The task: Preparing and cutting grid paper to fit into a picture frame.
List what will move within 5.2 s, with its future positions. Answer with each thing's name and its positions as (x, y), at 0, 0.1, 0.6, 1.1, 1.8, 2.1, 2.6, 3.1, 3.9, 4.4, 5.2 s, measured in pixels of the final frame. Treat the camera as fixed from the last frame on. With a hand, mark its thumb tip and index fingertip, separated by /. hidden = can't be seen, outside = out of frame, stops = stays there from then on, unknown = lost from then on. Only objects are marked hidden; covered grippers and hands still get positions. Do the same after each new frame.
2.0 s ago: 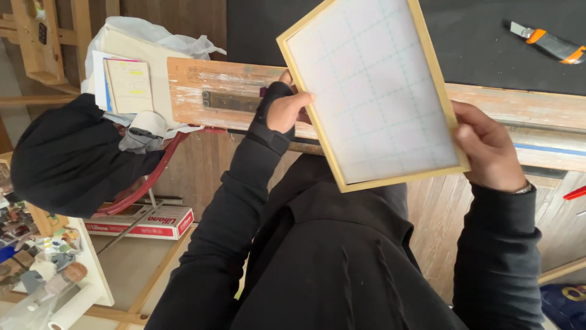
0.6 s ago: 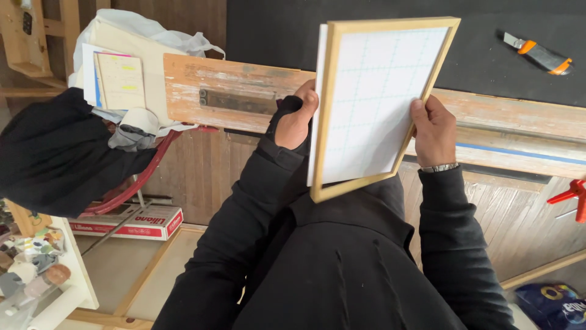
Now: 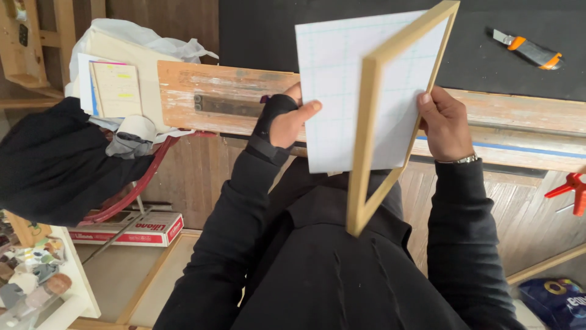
light wooden picture frame: (400, 115) (404, 118) (407, 112) (384, 92) (381, 97) (377, 102) (399, 136) (399, 143) (397, 118) (406, 107) (438, 89)
white grid paper sheet: (359, 93) (356, 90) (345, 84) (347, 85) (374, 99) (374, 103) (397, 136) (397, 143) (395, 118) (404, 107) (435, 91)
left hand: (318, 103)/(326, 82) (314, 99)/(323, 80) (301, 96)/(303, 82) (304, 92)/(312, 82) (328, 100)/(319, 73) (319, 94)/(323, 80) (332, 96)/(335, 111) (331, 104)/(343, 96) (350, 132)/(348, 112) (344, 133)/(345, 106) (326, 127)/(335, 107)
right hand: (423, 94)/(411, 93) (420, 96)/(406, 91) (419, 97)/(409, 100) (435, 83)/(431, 77) (427, 91)/(428, 97) (426, 101)/(428, 97) (503, 82)/(465, 56) (504, 75)/(460, 60) (470, 102)/(441, 88) (490, 99)/(459, 77) (517, 103)/(493, 71)

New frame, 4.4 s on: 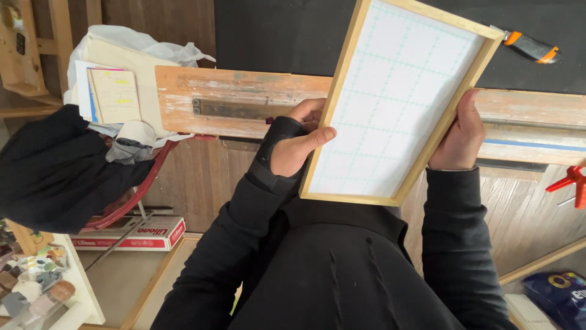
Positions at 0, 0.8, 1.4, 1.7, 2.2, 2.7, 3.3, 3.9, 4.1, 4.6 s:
light wooden picture frame: (396, 103) (426, 83) (444, 85) (431, 81) (418, 55) (419, 60) (338, 41) (342, 84) (345, 79) (375, 25)
white grid paper sheet: (394, 103) (423, 86) (444, 89) (432, 84) (416, 55) (417, 60) (335, 39) (340, 84) (344, 79) (373, 26)
green pencil: hidden hidden hidden hidden hidden hidden hidden outside outside (481, 52)
left hand: (334, 131)/(335, 105) (314, 126)/(324, 105) (303, 128)/(306, 105) (285, 111)/(292, 87) (319, 136)/(326, 130) (314, 133)/(327, 124) (310, 111)/(320, 109) (340, 131)/(344, 131) (346, 124)/(348, 124) (352, 104)/(356, 106)
right hand: (479, 91)/(448, 71) (506, 94)/(481, 63) (521, 116)/(497, 75) (506, 116)/(481, 82) (434, 134)/(427, 128) (438, 138)/(435, 120) (384, 130)/(381, 107) outside outside (460, 59)/(465, 54)

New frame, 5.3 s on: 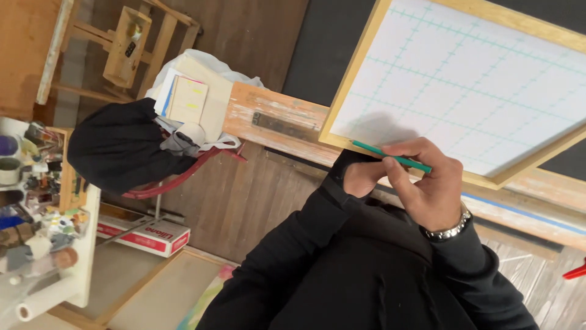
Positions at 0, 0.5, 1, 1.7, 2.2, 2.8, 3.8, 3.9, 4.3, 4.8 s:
light wooden picture frame: (462, 87) (500, 84) (495, 85) (496, 90) (489, 78) (463, 81) (473, 77) (476, 78) (464, 83) (405, 103)
white grid paper sheet: (462, 87) (489, 77) (484, 76) (483, 83) (475, 72) (448, 76) (454, 73) (457, 73) (449, 79) (394, 105)
green pencil: (392, 157) (409, 172) (397, 169) (397, 167) (486, 156) (566, 174) (550, 173) (527, 170) outside (502, 184)
left hand: (397, 165)/(405, 165) (420, 171)/(426, 170) (416, 171)/(426, 166) (418, 165)/(427, 156) (404, 170)/(418, 157) (393, 171)/(401, 161) (397, 171)/(408, 158) (398, 171)/(410, 156) (395, 152)/(404, 149) (369, 142)/(375, 146)
right hand: (390, 159)/(391, 148) (410, 177)/(410, 166) (398, 178)/(399, 167) (400, 173)/(399, 163) (487, 159)/(486, 153) (565, 174)/(565, 166) (549, 172)/(547, 167) (526, 173)/(527, 165) outside (497, 183)/(490, 184)

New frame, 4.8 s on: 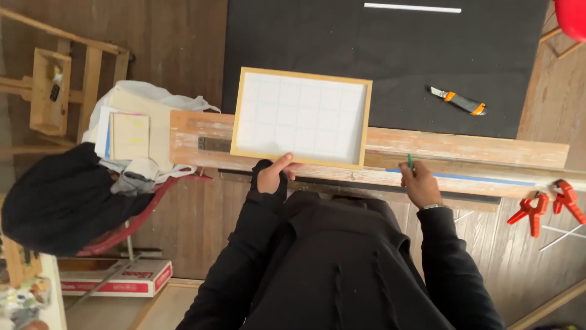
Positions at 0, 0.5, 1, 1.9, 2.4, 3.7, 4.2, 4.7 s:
light wooden picture frame: (301, 117) (328, 89) (383, 52) (360, 34) (280, 16) (253, 9) stops
white grid paper sheet: (299, 117) (324, 92) (384, 47) (384, 41) (384, 41) (364, 138) (409, 221) (398, 215)
green pencil: (411, 164) (447, 90) (475, 10) (475, 10) hidden hidden hidden hidden
left hand: (287, 153)/(297, 155) (309, 144)/(314, 151) (357, 107)/(355, 122) (321, 79)/(326, 88) (261, 33)/(269, 42) (364, 78)/(373, 75) (300, 141)/(306, 133) (305, 144)/(304, 138)
right hand: (406, 165)/(402, 166) (450, 91)/(451, 88) (433, 24)/(428, 23) (439, 11)/(439, 14) (424, 120)/(418, 127) (396, 151)/(396, 148) (410, 256)/(413, 256) (405, 249)/(406, 249)

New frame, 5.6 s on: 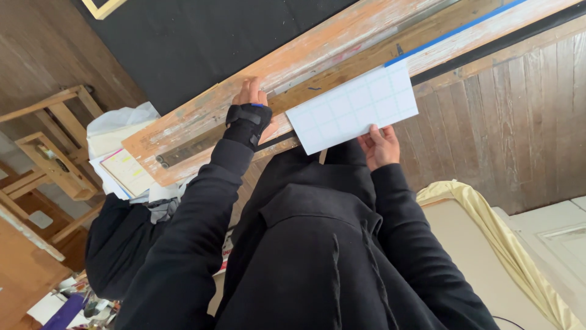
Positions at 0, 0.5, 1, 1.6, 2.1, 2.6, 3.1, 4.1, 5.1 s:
white grid paper sheet: (352, 105) (343, 95) stops
left hand: (268, 118)/(262, 100) (266, 115)/(262, 100) (266, 106)/(262, 97) (264, 113)/(260, 101) stops
right hand: (375, 125)/(376, 121) (404, 114)/(416, 111) (413, 92)/(423, 91) (407, 91)/(415, 94) (406, 91)/(414, 93) (408, 92)/(416, 95) (363, 126)/(361, 129) (357, 124)/(361, 118) (359, 128)/(363, 120)

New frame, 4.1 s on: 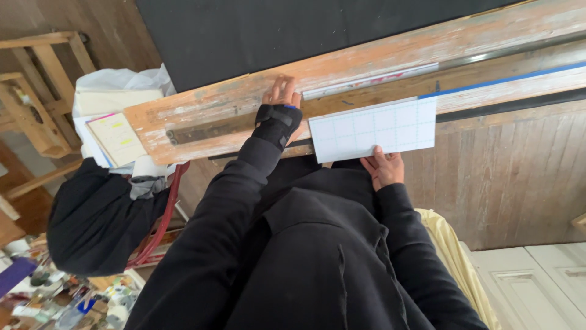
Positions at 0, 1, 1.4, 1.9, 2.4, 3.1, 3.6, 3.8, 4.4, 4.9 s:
left hand: (294, 113)/(294, 101) (294, 116)/(294, 101) (293, 109)/(292, 93) (292, 106)/(291, 102) (293, 108)/(291, 96) (295, 109)/(294, 102) (298, 115)/(298, 105) (295, 120)/(294, 106) (294, 115)/(295, 101) (296, 106)/(293, 82)

